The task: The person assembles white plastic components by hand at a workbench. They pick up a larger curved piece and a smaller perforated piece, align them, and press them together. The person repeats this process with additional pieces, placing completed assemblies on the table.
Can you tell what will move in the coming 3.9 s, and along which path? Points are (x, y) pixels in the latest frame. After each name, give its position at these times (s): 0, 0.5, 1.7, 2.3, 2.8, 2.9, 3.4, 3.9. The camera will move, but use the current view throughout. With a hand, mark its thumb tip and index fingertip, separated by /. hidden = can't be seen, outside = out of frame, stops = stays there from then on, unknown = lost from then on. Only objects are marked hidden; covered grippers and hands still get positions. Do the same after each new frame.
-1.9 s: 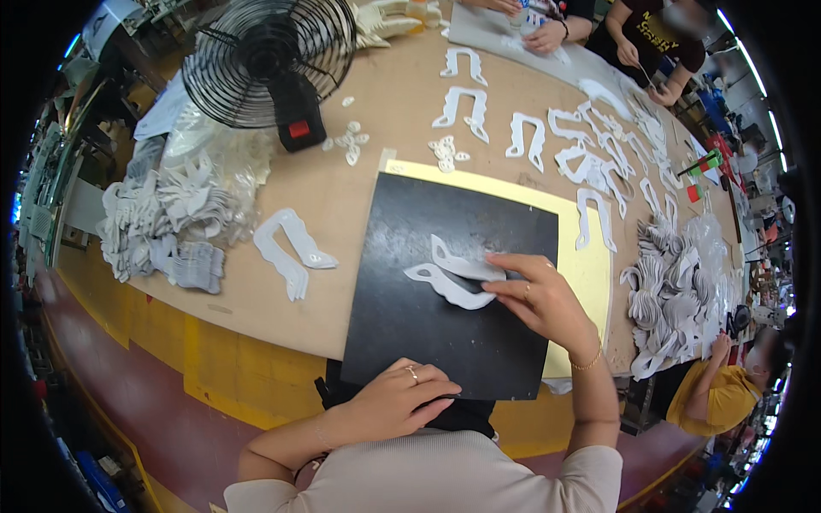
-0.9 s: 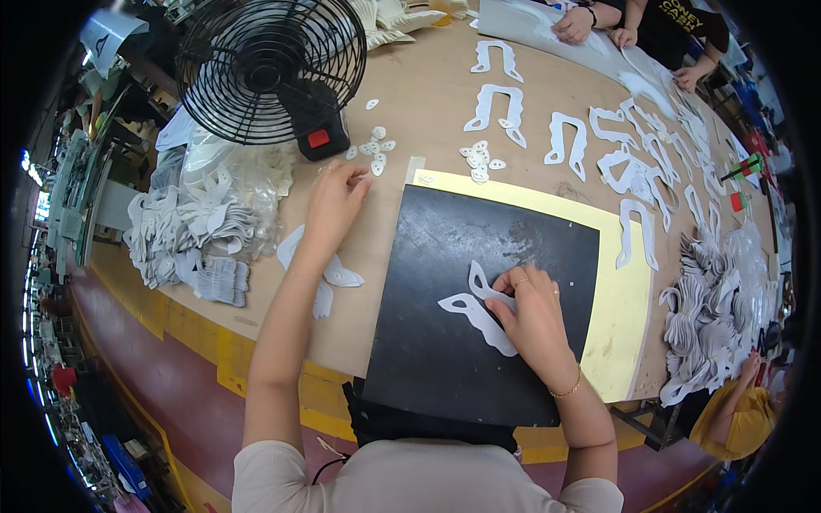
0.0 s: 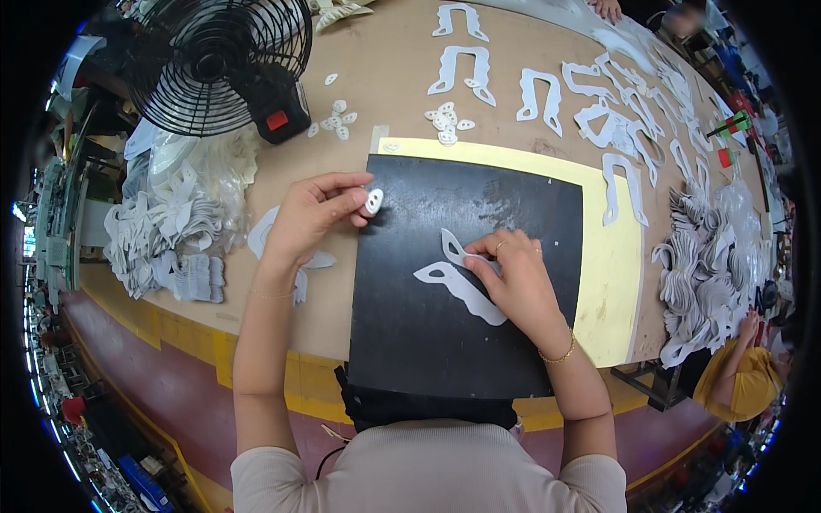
small white perforated oval piece: (373, 201) (411, 238) (454, 247) stops
left hand: (360, 191)/(368, 178) (403, 233)/(409, 219) (445, 254)/(436, 246) (440, 254)/(432, 250) stops

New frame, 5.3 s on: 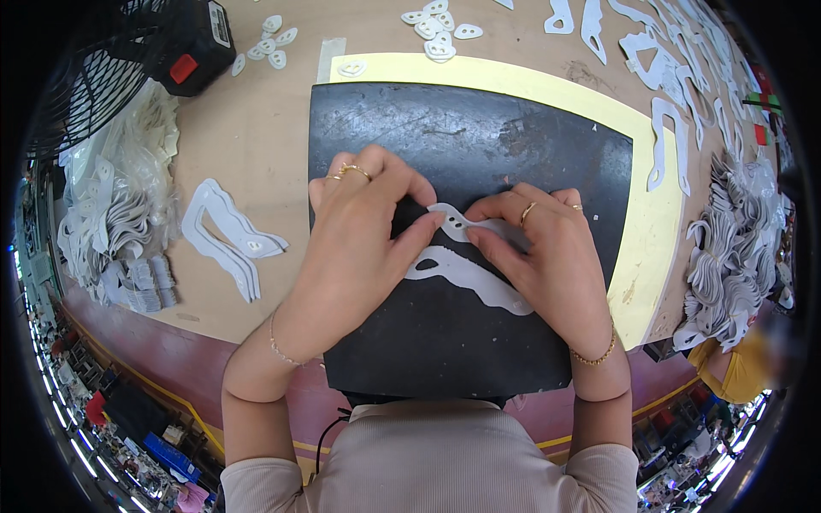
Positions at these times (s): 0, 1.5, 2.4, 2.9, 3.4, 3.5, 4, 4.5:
left hand: (431, 220)/(419, 200) (407, 203)/(430, 176) (400, 203)/(407, 185) stops
right hand: (477, 232)/(478, 220) (479, 219)/(481, 201) stops

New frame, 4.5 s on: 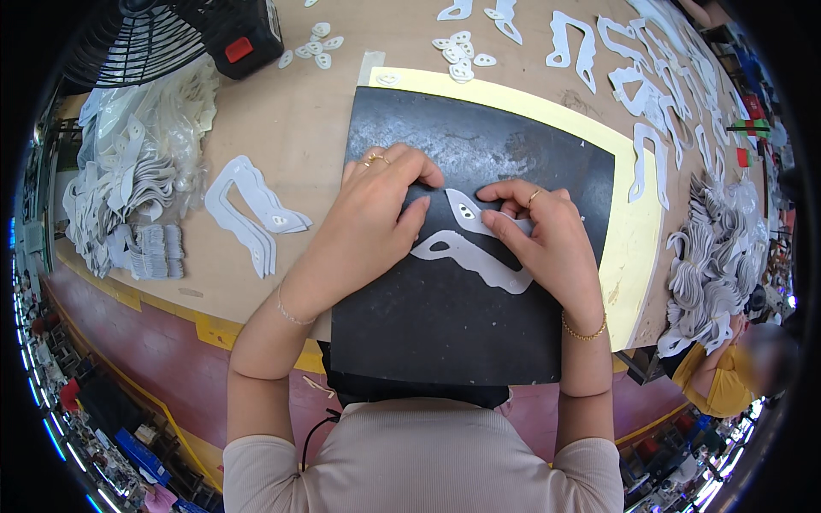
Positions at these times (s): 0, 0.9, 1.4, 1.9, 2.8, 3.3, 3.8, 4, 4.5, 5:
left hand: (422, 201)/(427, 183) (425, 262)/(455, 220) (420, 261)/(445, 222) (421, 258)/(447, 222) (431, 256)/(450, 226) (430, 261)/(457, 228) (436, 262)/(452, 228) stops
right hand: (489, 217)/(487, 201) (487, 218)/(488, 208) (480, 231)/(490, 218) (482, 225)/(491, 217) (482, 226)/(490, 223) (485, 225)/(492, 222) (491, 217)/(495, 211) (489, 218)/(494, 213) (487, 221)/(494, 213) (488, 233)/(494, 228)

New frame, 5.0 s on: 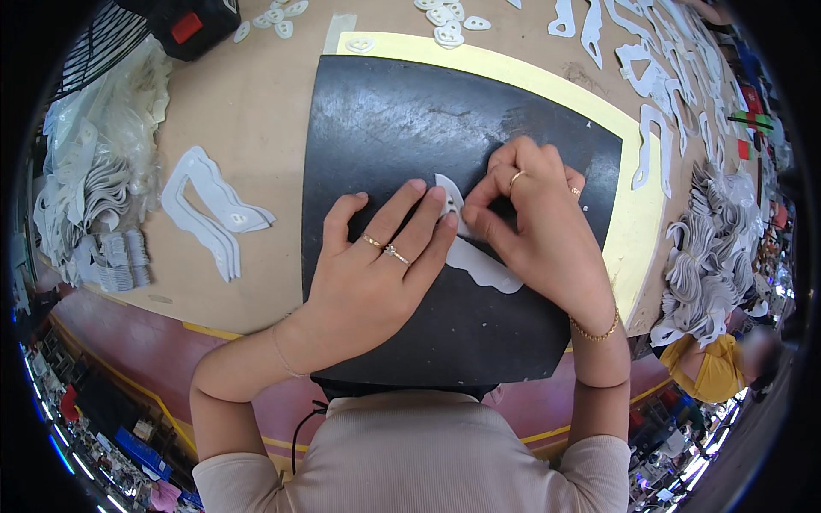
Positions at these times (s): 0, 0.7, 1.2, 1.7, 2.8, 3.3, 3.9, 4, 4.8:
large white U-shaped curved piece: (481, 262) (482, 274) (484, 277) (486, 276) (504, 290) (501, 278) (491, 277) (490, 277) (497, 281)
small white perforated oval piece: (452, 205) (455, 229) (458, 229) (457, 229) (501, 268) (502, 256) (491, 243) (490, 245) (495, 256)
left hand: (422, 260)/(436, 225) (416, 282)/(443, 247) (422, 282)/(449, 248) (421, 284)/(451, 249) (478, 278)/(489, 266) (494, 272)/(493, 260) (483, 260)/(473, 261) (485, 259)/(473, 261) (483, 269)/(483, 257)
right hand: (477, 223)/(484, 217) (479, 238)/(485, 224) (479, 236)/(486, 224) (466, 214)/(477, 201) (518, 247)/(518, 240) (519, 239)/(512, 233) (503, 249)/(508, 241) (502, 251)/(504, 243) (506, 260)/(499, 244)

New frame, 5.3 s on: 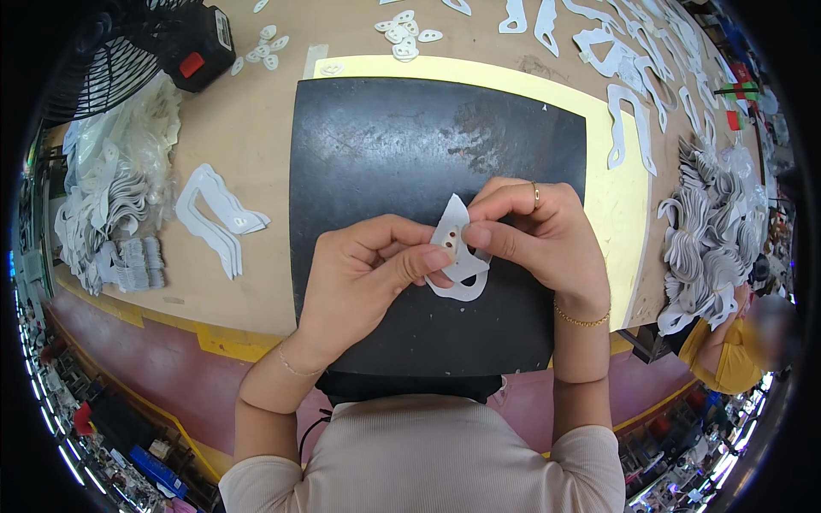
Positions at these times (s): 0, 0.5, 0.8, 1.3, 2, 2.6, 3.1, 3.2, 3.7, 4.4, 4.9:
large white U-shaped curved piece: (458, 259) (455, 264) (453, 270) (452, 271) (463, 263) (463, 307) (465, 309) (464, 310) (470, 311) (474, 291) (477, 293)
small white perforated oval piece: (450, 241) (449, 251) (445, 261) (444, 262) (463, 241) (473, 277) (475, 279) (475, 280) (479, 281) (472, 265) (473, 268)
left hand: (441, 252)/(443, 244) (425, 238)/(441, 234) (426, 242)/(436, 242) (427, 246)/(436, 246) (452, 257)/(457, 251) (461, 291)/(450, 295) (466, 294)/(454, 297) (468, 294)/(456, 298) (471, 295)/(459, 299) (462, 284)/(453, 283) (466, 286)/(457, 287)
right hand: (462, 235)/(456, 224) (459, 251)/(460, 242) (456, 257)/(459, 253) (454, 260)/(458, 255) (480, 226)/(474, 228) (497, 265)/(486, 263) (494, 271)/(488, 264) (495, 271)/(491, 265) (491, 275)/(492, 269) (487, 266)/(480, 263) (478, 270)/(490, 268)

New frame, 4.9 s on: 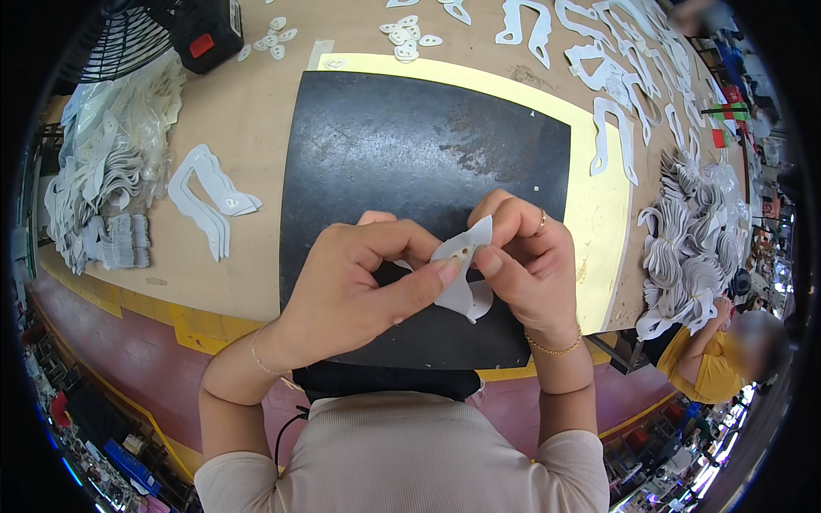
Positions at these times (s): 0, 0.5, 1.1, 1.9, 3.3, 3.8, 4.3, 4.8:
large white U-shaped curved piece: (462, 278) (462, 278) (438, 292) (420, 274) (454, 243) (459, 254) stops
small white perforated oval piece: (459, 254) (460, 254) (456, 270) (458, 280) (452, 235) (455, 250) stops
left hand: (452, 270)/(442, 273) (456, 269)/(444, 276) (449, 273)/(438, 276) (446, 282)/(435, 280) (436, 243)/(447, 237) (434, 255)/(443, 250) (433, 258)/(442, 255) (436, 262)/(444, 255)
right hand: (463, 256)/(475, 255) (460, 259)/(475, 257) (475, 273)/(470, 266) (471, 285)/(467, 278) (463, 243)/(459, 226) (458, 255)/(463, 245) stops

